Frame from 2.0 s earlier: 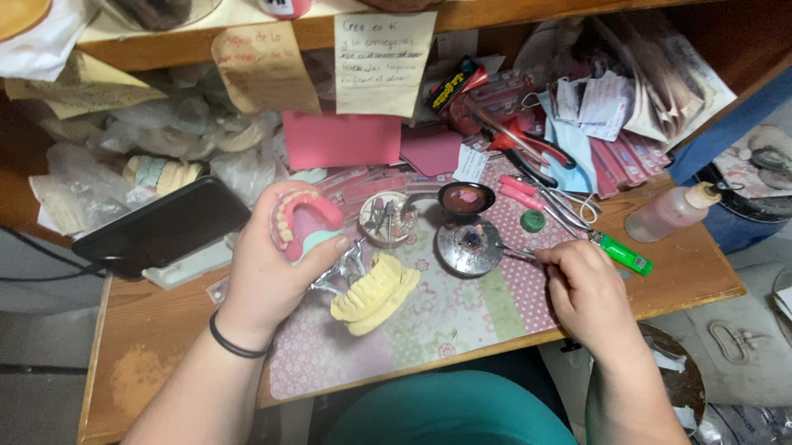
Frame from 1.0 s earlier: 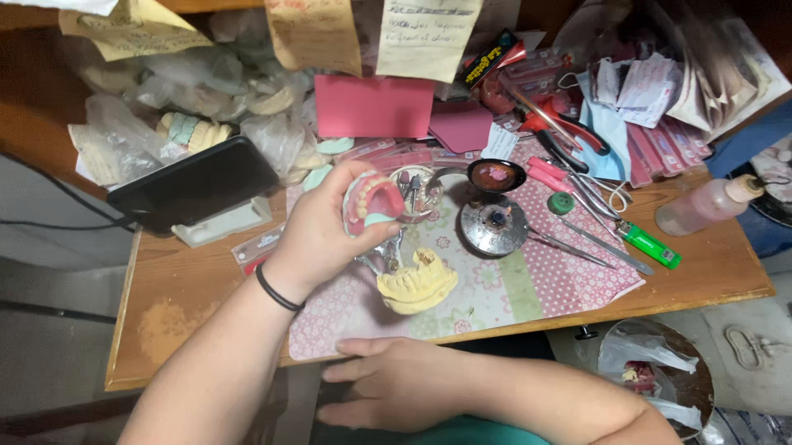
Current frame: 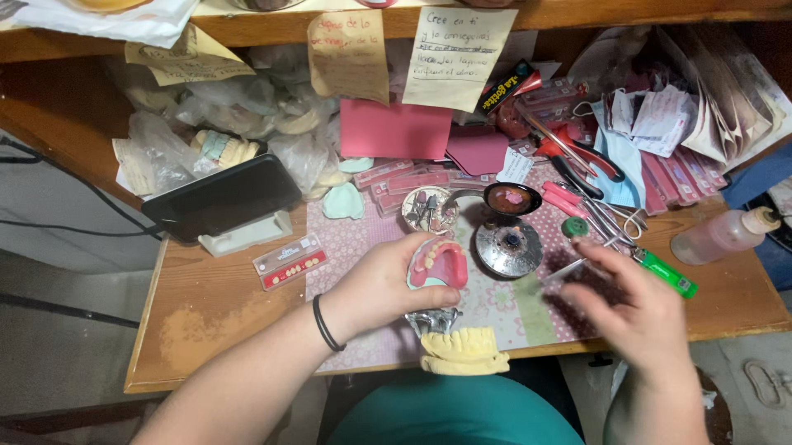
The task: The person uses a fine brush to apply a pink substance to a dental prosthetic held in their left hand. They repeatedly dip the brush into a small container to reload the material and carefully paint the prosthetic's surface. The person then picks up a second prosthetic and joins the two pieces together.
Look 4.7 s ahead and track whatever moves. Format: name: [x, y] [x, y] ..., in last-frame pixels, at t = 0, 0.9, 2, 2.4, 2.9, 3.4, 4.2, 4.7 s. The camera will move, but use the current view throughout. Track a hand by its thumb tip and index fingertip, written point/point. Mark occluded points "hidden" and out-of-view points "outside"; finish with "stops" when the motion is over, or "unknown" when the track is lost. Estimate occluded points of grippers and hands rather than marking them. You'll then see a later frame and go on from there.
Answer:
hinged dental articulator with pink wax denture and yellow plaster cast: [437, 267] [413, 246] [460, 278] stops
thin metal wax spatula: [567, 268] [496, 322] [579, 268] [577, 268] [501, 313] [497, 311] [511, 305] [505, 306]
left hand: [458, 301]/[453, 264] [442, 266]/[424, 223] [478, 299]/[458, 279] [472, 304]/[460, 289] [468, 308]/[462, 289] [469, 310]/[458, 290] [470, 313]/[459, 286] [474, 316]/[455, 291]
right hand: [564, 297]/[582, 249] [460, 370]/[491, 322] [572, 265]/[552, 251] [578, 263]/[561, 257] [510, 343]/[491, 320] [500, 331]/[485, 306] [513, 323]/[499, 301] [504, 316]/[487, 307]

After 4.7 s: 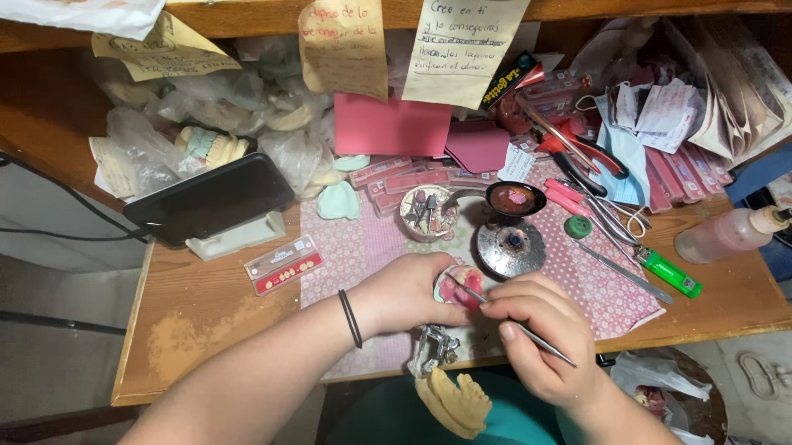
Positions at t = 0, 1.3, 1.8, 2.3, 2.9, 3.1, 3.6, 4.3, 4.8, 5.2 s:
thin metal wax spatula: [511, 320] [527, 342] [522, 324] [522, 329] [537, 335] [566, 324] [591, 228] [520, 306] [514, 325] [514, 317]
left hand: [474, 320]/[453, 294] [467, 321]/[460, 289] [467, 319]/[468, 288] [467, 319]/[466, 287] [467, 320]/[465, 290] [467, 322]/[465, 290] [473, 313]/[463, 274] [470, 308]/[467, 284] stops
right hand: [507, 325]/[488, 314] [522, 352]/[501, 338] [526, 329]/[505, 325] [523, 335]/[503, 327] [537, 342]/[517, 331] [565, 334]/[553, 315] [606, 224]/[583, 217] [533, 320]/[511, 300] [514, 336]/[496, 319] [520, 329]/[500, 315]

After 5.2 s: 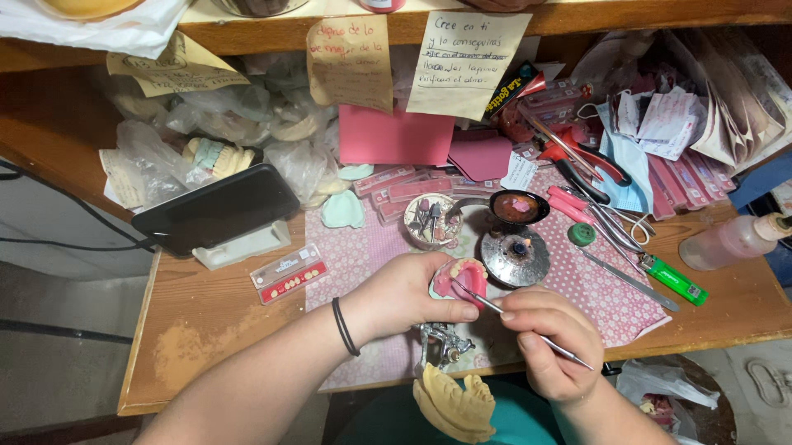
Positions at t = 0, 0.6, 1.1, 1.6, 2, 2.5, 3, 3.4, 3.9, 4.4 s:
thin metal wax spatula: [521, 324] [509, 330] [596, 249] [593, 255] [513, 319] [520, 315] [526, 316] [534, 320] [559, 291] [586, 242]
right hand: [527, 335]/[507, 321] [514, 346]/[495, 326] [605, 245]/[586, 238] [603, 257]/[581, 243] [517, 334]/[501, 315] [527, 331]/[508, 313] [535, 323]/[516, 313] [551, 331]/[527, 319] [564, 307]/[554, 288] [597, 238]/[581, 232]

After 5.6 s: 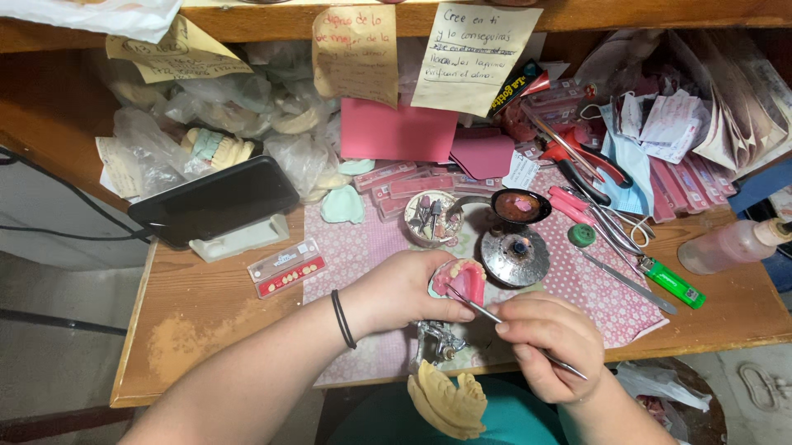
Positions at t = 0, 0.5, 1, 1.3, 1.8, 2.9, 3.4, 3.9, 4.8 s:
thin metal wax spatula: [516, 331] [541, 308] [519, 295] [519, 293] [527, 305] [522, 294] [524, 306] [519, 318] [594, 255]
right hand: [523, 347]/[502, 331] [553, 310]/[532, 305] [540, 294]/[518, 288] [551, 294]/[526, 290] [544, 307]/[527, 303] [548, 296]/[527, 291] [545, 314]/[528, 306] [533, 335]/[514, 318] [613, 259]/[594, 249]

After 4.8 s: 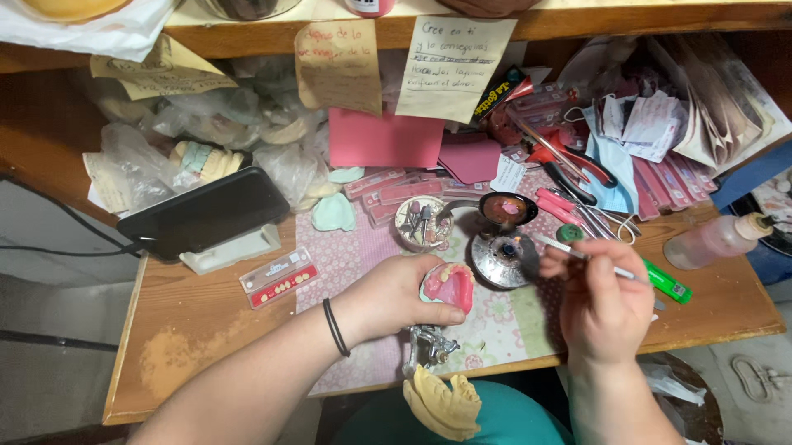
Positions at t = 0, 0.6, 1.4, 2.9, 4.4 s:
thin metal wax spatula: [579, 255] [495, 326] [507, 330] [516, 289] [500, 325]
right hand: [597, 258]/[579, 249] [501, 344]/[485, 326] [516, 346]/[497, 333] [540, 288]/[524, 285] [508, 342]/[495, 326]

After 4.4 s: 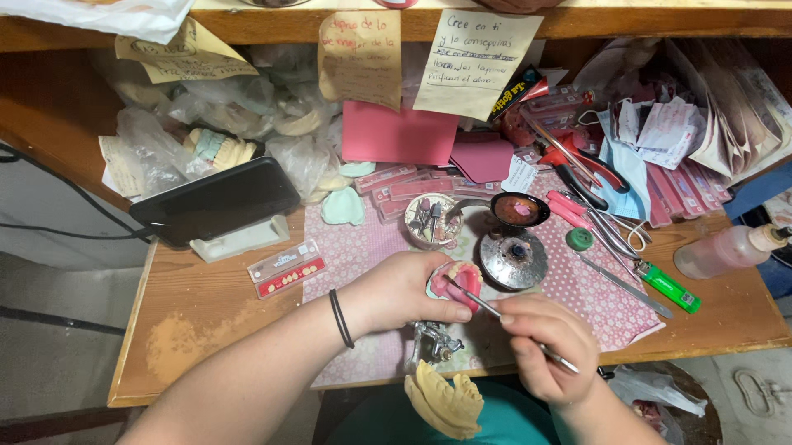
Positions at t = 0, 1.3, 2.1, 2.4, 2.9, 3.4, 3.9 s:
thin metal wax spatula: [511, 324] [533, 305] [518, 294] [517, 291] [521, 299] [516, 290] [608, 247]
right hand: [519, 342]/[506, 325] [551, 308]/[534, 302] [542, 291]/[527, 287] [543, 288]/[526, 285] [543, 297]/[530, 295] [548, 284]/[529, 282] [620, 248]/[610, 243]

